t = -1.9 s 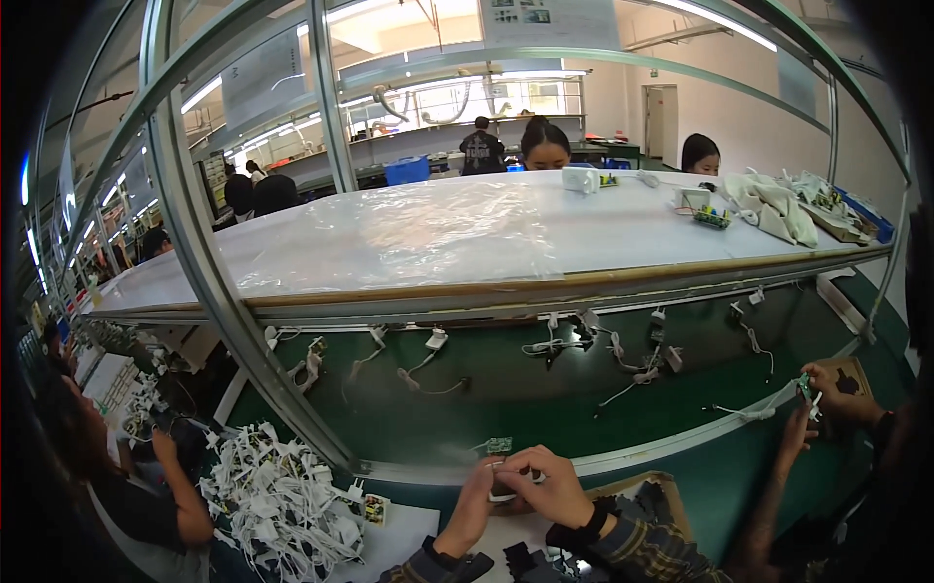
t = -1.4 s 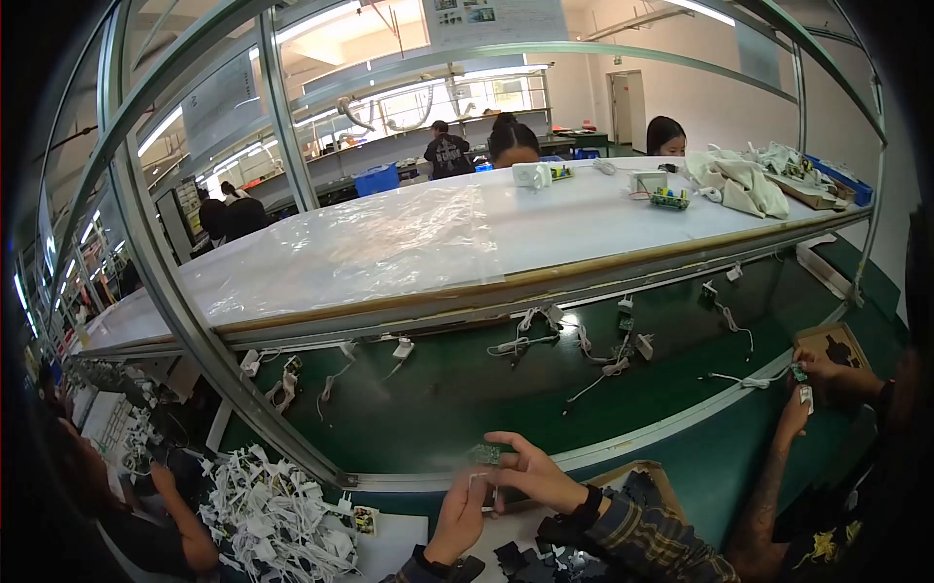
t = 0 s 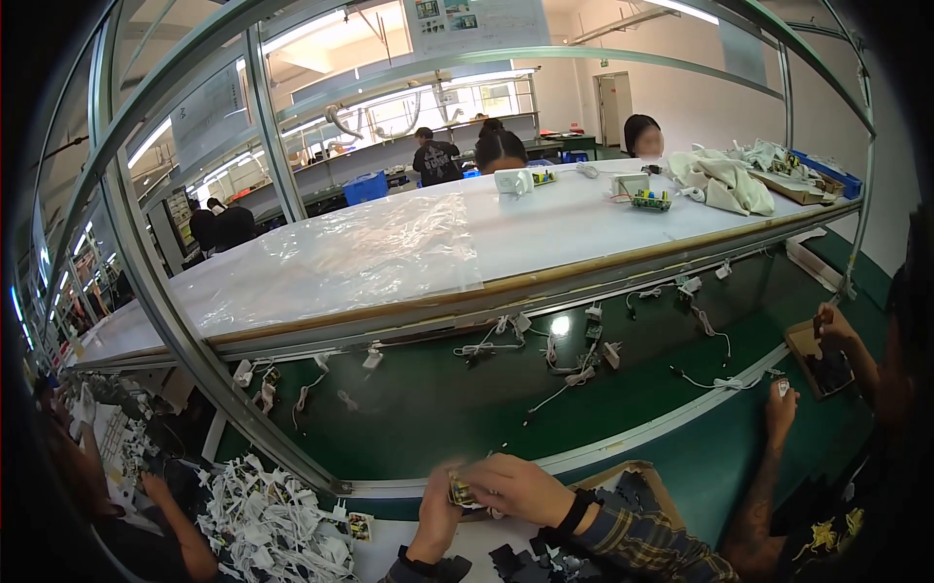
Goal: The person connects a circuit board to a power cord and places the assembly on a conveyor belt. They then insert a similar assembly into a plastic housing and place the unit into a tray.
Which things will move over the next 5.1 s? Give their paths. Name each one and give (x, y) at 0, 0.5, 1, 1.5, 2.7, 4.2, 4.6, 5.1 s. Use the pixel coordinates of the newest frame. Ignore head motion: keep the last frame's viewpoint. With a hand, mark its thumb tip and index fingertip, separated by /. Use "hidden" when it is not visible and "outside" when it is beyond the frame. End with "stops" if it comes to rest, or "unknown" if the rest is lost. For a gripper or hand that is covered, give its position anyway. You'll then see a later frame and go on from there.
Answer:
white power adapter with circuit board and cord: (466, 491) (473, 494) (484, 494) (478, 495) (441, 508) (331, 403) stops
white power adapter with circuit board and cord: (609, 354) (609, 354) (609, 354) (609, 354) (609, 354) (457, 513) (455, 500) (438, 500)
left hand: (437, 470)/(458, 461) (447, 473)/(463, 464) (459, 477)/(472, 467) (453, 472)/(472, 466) (470, 489)/(477, 474) (492, 506)/(504, 479) (480, 498)/(484, 486) (462, 483)/(473, 479)
right hand: (478, 495)/(464, 477) (482, 495)/(473, 480) (488, 483)/(486, 472) (484, 498)/(472, 481) (473, 485)/(460, 466) (477, 471)/(467, 459) (533, 518)/(527, 496) (510, 569)/(493, 545)

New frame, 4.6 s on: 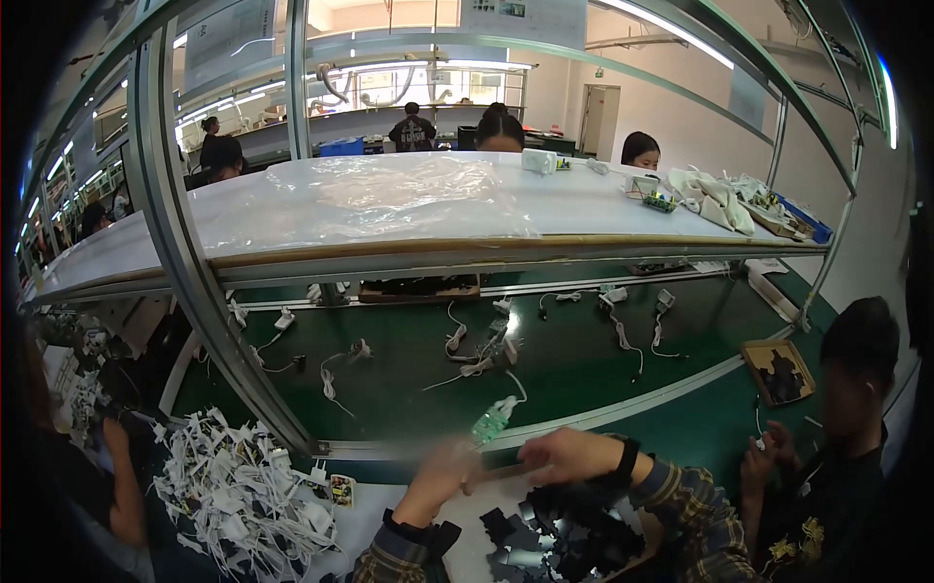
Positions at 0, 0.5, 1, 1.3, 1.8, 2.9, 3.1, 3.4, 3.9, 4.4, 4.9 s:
white power adapter with circuit board and cord: (473, 455) (455, 457) (453, 453) (457, 460) (468, 466) (455, 464) (456, 464) (463, 467) (471, 465) stops
left hand: (476, 461)/(478, 448) (458, 444)/(468, 441) (460, 440)/(469, 436) (447, 435)/(470, 435) (473, 444)/(483, 440) (428, 432)/(439, 427) (423, 432)/(442, 427) (435, 436)/(454, 430) (444, 442)/(462, 438) (438, 435)/(456, 434) (448, 436)/(467, 438)
right hand: (530, 481)/(523, 459) (500, 536)/(482, 512) (484, 514)/(473, 499) (470, 460)/(461, 442) (479, 450)/(471, 416) (470, 457)/(462, 440) (471, 456)/(466, 440) (473, 457)/(470, 446) (484, 439)/(480, 426) (479, 460)/(467, 441) (472, 462)/(456, 437)

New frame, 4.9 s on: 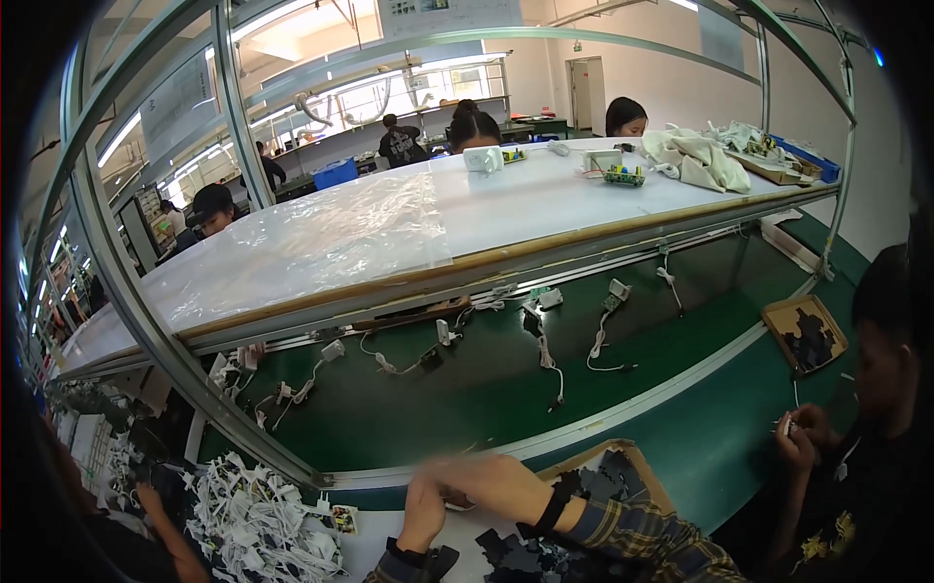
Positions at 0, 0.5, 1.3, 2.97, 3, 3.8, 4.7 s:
white power adapter with circuit board and cord: (455, 496) (451, 481) (453, 497) hidden hidden (286, 423) (286, 423)
white power adapter with circuit board and cord: (444, 334) (444, 334) (444, 334) (444, 334) (444, 334) (457, 479) (403, 468)
left hand: (430, 463)/(454, 462) (456, 475)/(463, 464) (430, 462)/(455, 460) (453, 470)/(466, 473) (454, 471)/(465, 473) (448, 462)/(491, 471) (425, 460)/(421, 455)
right hand: (458, 487)/(436, 465) (447, 486)/(433, 459) (455, 488)/(443, 467) (368, 386)/(363, 373) (369, 384)/(363, 372) (431, 383)/(426, 405) (505, 550)/(482, 525)

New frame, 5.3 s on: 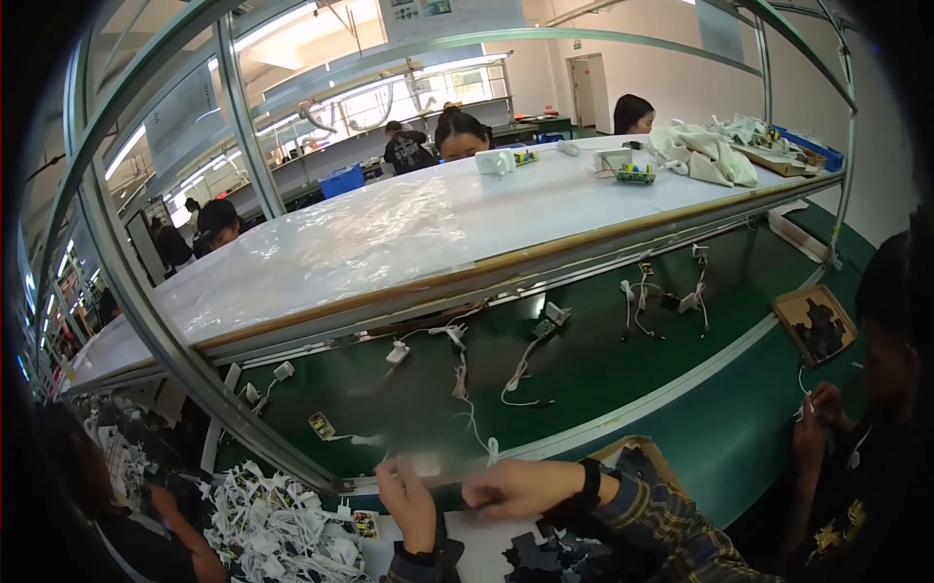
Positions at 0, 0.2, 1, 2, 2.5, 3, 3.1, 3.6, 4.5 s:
white power adapter with circuit board and cord: (419, 466) (440, 468) (469, 481) (469, 489) (476, 478) (472, 464) (465, 466) (448, 475) (459, 489)
left hand: (409, 459)/(409, 457) (436, 465)/(445, 460) (483, 488)/(479, 460) (473, 480)/(474, 457) (477, 469)/(489, 463) (472, 465)/(480, 461) (468, 466)/(478, 463) (437, 462)/(443, 456) (437, 461)/(462, 453)
right hand: (489, 517)/(480, 506) (487, 481)/(478, 470) (488, 474)/(474, 467) (483, 481)/(470, 471) (481, 452)/(476, 422) (486, 452)/(478, 415) (482, 464)/(468, 428) (485, 481)/(478, 464) (473, 476)/(462, 463)

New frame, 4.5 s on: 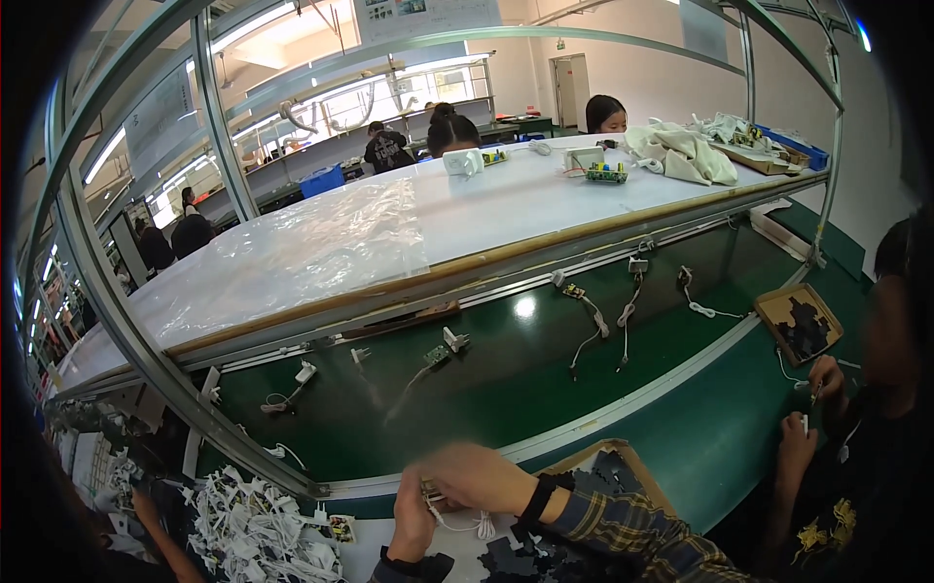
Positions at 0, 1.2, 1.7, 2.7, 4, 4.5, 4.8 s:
left hand: (406, 468)/(431, 460) (412, 471)/(437, 467) (418, 475)/(442, 469) (419, 471)/(439, 461) (432, 479)/(425, 456) (440, 481)/(435, 463) (440, 479)/(432, 458)

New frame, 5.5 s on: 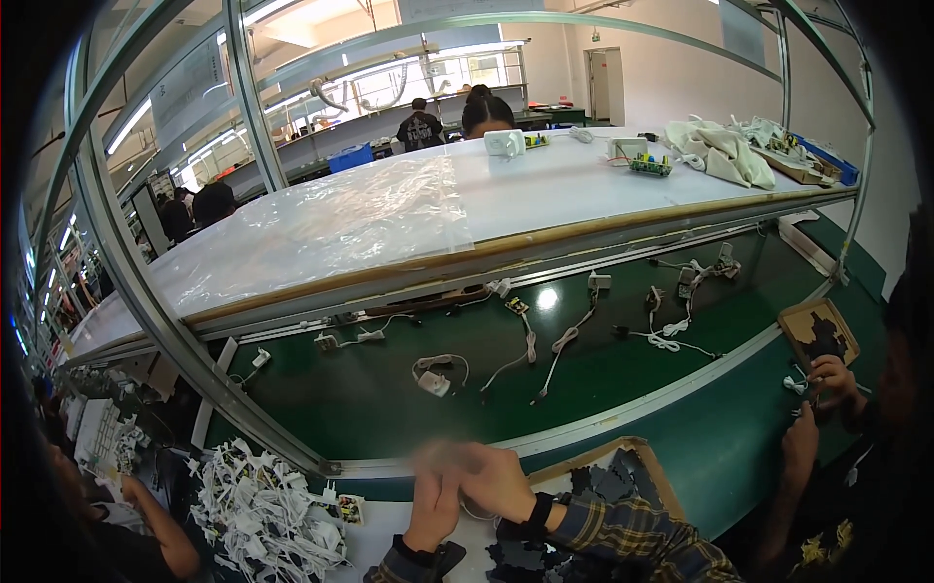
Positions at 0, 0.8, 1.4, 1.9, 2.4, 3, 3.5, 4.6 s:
white power adapter with circuit board and cord: (458, 474) (460, 472) (452, 483) (445, 485) (390, 410) (348, 381) stops
white power adapter with circuit board and cord: (515, 305) (515, 305) (515, 305) (515, 305) (515, 305) (453, 326) (344, 481) (393, 482)
left hand: (451, 466)/(437, 440) (451, 466)/(446, 441) (431, 466)/(438, 452) (434, 470)/(453, 457) (401, 469)/(387, 459) (426, 463)/(420, 458) (440, 466)/(410, 444) (452, 464)/(448, 445)
right hand: (443, 468)/(452, 446) (447, 466)/(452, 441) (442, 466)/(432, 444) (446, 469)/(434, 454) (426, 392)/(419, 386) (477, 347)/(490, 331) (457, 415)/(443, 401) (482, 544)/(475, 528)

